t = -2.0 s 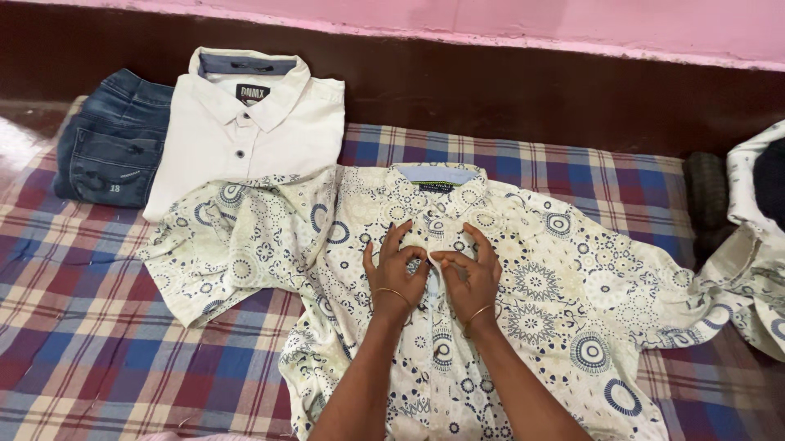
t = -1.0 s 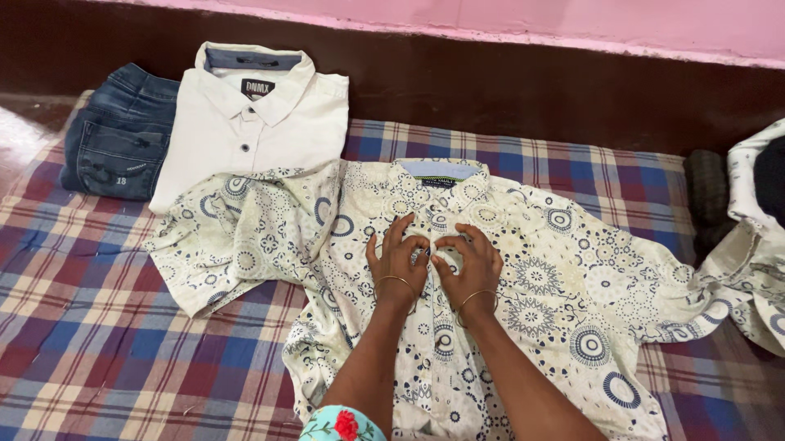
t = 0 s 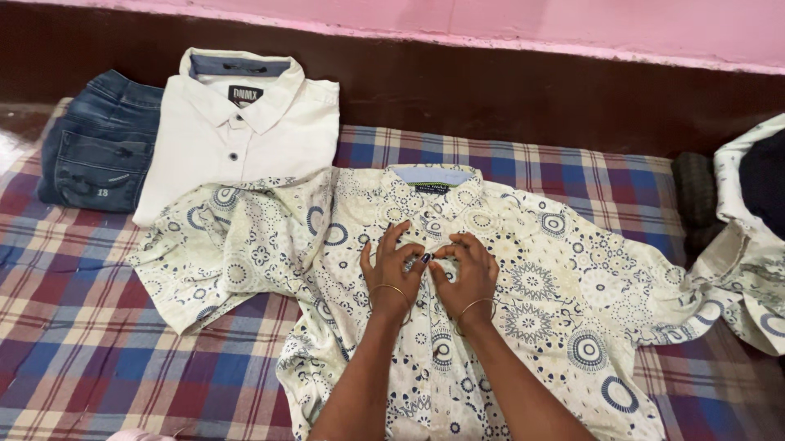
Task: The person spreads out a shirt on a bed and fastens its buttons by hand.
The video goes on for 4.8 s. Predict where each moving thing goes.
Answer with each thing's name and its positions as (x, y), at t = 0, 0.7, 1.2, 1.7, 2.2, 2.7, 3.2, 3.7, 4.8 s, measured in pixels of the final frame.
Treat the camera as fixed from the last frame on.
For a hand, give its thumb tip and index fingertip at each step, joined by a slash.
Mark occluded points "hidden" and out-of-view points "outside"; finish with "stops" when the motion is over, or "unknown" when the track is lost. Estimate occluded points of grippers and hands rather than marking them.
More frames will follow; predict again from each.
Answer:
left hand: (423, 264)/(423, 256) (422, 263)/(423, 256) (422, 264)/(424, 257) (433, 258)/(422, 259) (425, 259)/(422, 250) (415, 306)/(418, 282) (413, 308)/(419, 299) (424, 309)/(423, 309) (428, 302)/(429, 298)
right hand: (431, 267)/(439, 257) (433, 262)/(436, 257) (433, 261)/(439, 258) (438, 260)/(444, 257) (443, 254)/(438, 248) (442, 305)/(452, 272) (427, 323)/(448, 313) (445, 310)/(447, 303) (433, 316)/(442, 310)

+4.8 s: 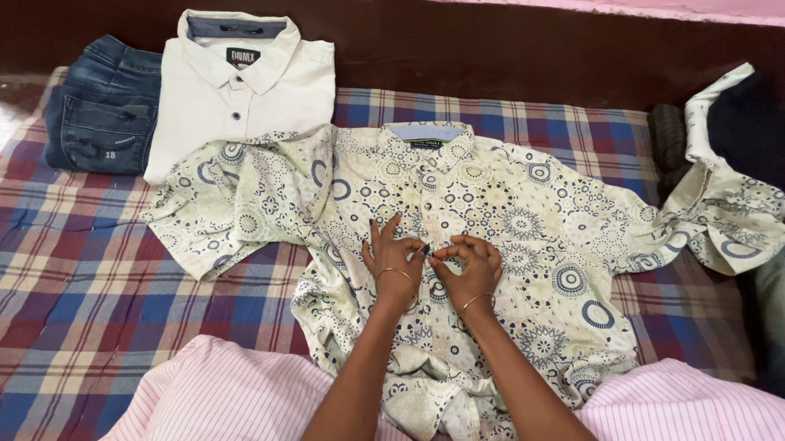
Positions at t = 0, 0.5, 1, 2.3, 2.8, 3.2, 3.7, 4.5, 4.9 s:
left hand: (424, 254)/(425, 250) (425, 255)/(426, 253) (424, 253)/(422, 252) (419, 294)/(418, 293) (428, 286)/(426, 287) (426, 283)/(424, 285) (428, 281)/(423, 286) (425, 282)/(426, 278) (399, 255)/(401, 246)
right hand: (430, 265)/(437, 260) (434, 259)/(440, 258) (438, 256)/(443, 252) (435, 303)/(450, 299) (447, 284)/(442, 284) (441, 295)/(440, 283) (433, 292)/(441, 283) (435, 290)/(443, 280) (485, 247)/(487, 238)

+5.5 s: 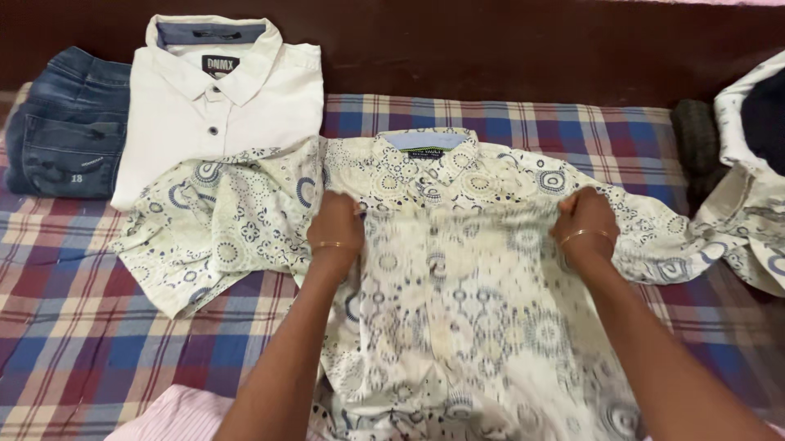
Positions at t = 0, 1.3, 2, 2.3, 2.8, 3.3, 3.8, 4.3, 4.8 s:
pale green patterned shirt: (444, 276) (442, 281) (438, 284) (430, 279) (438, 285) (446, 288) (454, 297) (451, 293) (439, 293)
left hand: (353, 215)/(355, 210) (371, 298)/(336, 250) (451, 354)/(454, 290) (443, 353)/(461, 296) (445, 381)/(477, 319) (364, 274)/(356, 248) (302, 256)/(295, 238) (284, 247)/(243, 205) (404, 278)/(405, 277)
right hand: (563, 210)/(567, 211) (568, 264)/(611, 237) (595, 255)/(608, 252) (606, 275)/(623, 272) (574, 255)/(577, 241) (537, 249)/(539, 233) (292, 392)/(320, 365) (302, 410)/(292, 374) (439, 311)/(442, 300)

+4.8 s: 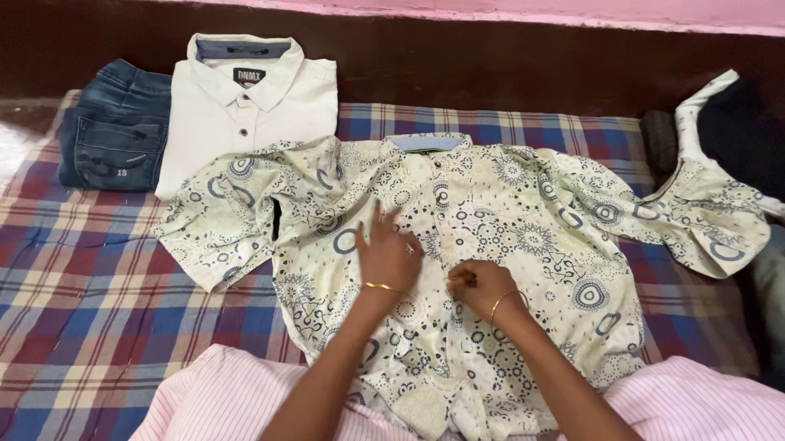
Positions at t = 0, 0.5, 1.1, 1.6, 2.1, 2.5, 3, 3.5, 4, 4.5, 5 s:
left hand: (416, 255)/(417, 255) (435, 280)/(436, 277) (441, 275)/(439, 277) (445, 272)/(444, 269) (451, 265)/(445, 269) (448, 268)/(445, 267) (450, 269)/(445, 271) (385, 251)/(385, 251) (385, 222)/(380, 214) (434, 275)/(434, 277) (442, 287)/(443, 283)
right hand: (447, 285)/(449, 277) (461, 284)/(468, 271) (465, 283)/(462, 270) (462, 269)/(458, 267) (459, 271)/(464, 265) (457, 275)/(463, 267) (464, 268)/(464, 264) (528, 255)/(528, 246) (528, 224)/(529, 219) (461, 284)/(457, 277) (463, 290)/(462, 280)

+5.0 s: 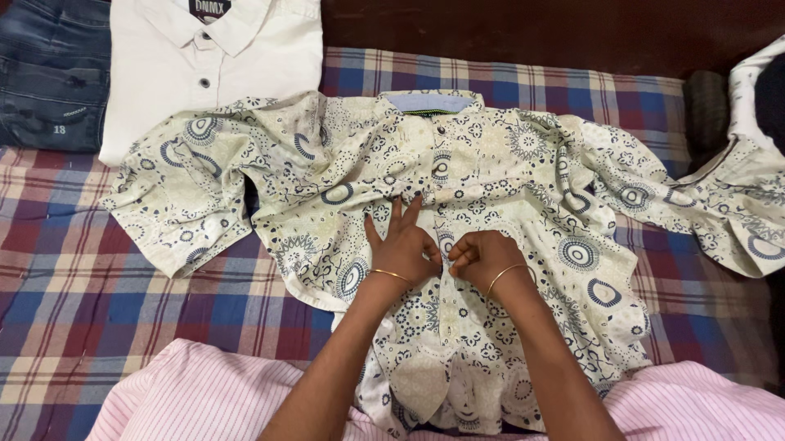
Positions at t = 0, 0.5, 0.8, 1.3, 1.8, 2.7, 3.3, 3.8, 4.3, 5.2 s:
pale green patterned shirt: (444, 240) (444, 240) (444, 241) (444, 241) (445, 241) (445, 237) (442, 215) stops
left hand: (433, 270)/(435, 266) (436, 263)/(430, 265) (442, 262)/(440, 259) (440, 252)/(437, 257) (442, 254)/(439, 254) (387, 242)/(375, 217) (401, 214)/(388, 188) (415, 271)/(425, 249) (431, 264)/(428, 262) (434, 263)/(434, 260)
right hand: (456, 273)/(456, 263) (464, 265)/(454, 258) (460, 265)/(454, 254) (448, 264)/(456, 253) (451, 266)/(460, 256) (520, 254)/(539, 228) (490, 233)/(502, 211) (453, 337)/(428, 332) (460, 270)/(454, 262) (451, 268)/(454, 257)

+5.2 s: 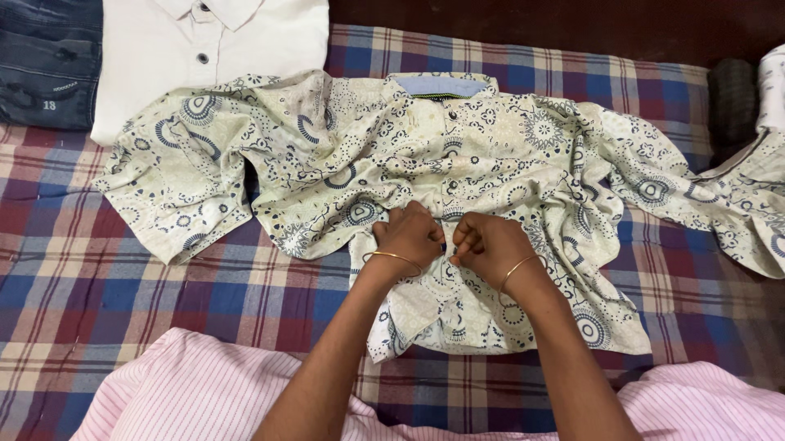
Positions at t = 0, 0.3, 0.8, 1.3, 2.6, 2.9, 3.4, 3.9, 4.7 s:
pale green patterned shirt: (449, 206) (450, 206) (447, 206) (447, 205) (444, 217) (446, 218) (444, 221) (444, 221) (446, 227)
left hand: (439, 253)/(439, 249) (444, 250)/(440, 248) (445, 238)/(440, 235) (440, 242)/(435, 239) (416, 231)/(417, 221) (398, 226)/(401, 223) (423, 238)/(423, 230) (403, 226)/(415, 206) (438, 223)/(430, 211)
right hand: (457, 258)/(460, 247) (456, 261)/(461, 246) (453, 259)/(471, 248) (468, 249)/(466, 242) (493, 243)/(489, 222) (498, 235)/(490, 219) (497, 249)/(499, 245) (500, 226)/(503, 211) (479, 222)/(470, 199)

